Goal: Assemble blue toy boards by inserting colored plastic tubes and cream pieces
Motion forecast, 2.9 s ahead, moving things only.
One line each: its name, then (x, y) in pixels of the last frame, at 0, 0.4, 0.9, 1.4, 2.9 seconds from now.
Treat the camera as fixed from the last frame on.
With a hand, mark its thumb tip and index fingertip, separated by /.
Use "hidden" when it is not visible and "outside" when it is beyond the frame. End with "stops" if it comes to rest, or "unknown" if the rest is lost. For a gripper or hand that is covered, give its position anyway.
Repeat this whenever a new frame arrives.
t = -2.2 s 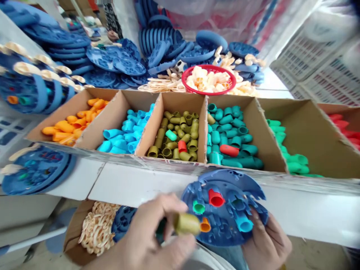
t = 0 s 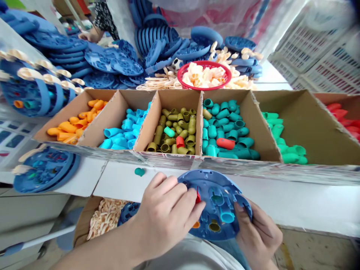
blue round toy board: (214, 205) (208, 210) (214, 208) (219, 211) (203, 217)
olive plastic tube: (214, 226) (215, 231) (223, 232) (229, 237) hidden
left hand: (199, 198)/(196, 198) (184, 193)/(187, 177) (190, 195)/(187, 179) (192, 210)/(188, 224) (228, 230)/(227, 237)
right hand: (234, 204)/(233, 197) (235, 207)/(234, 200) (242, 211)/(244, 198) (247, 211)/(253, 200) (235, 217)/(236, 204)

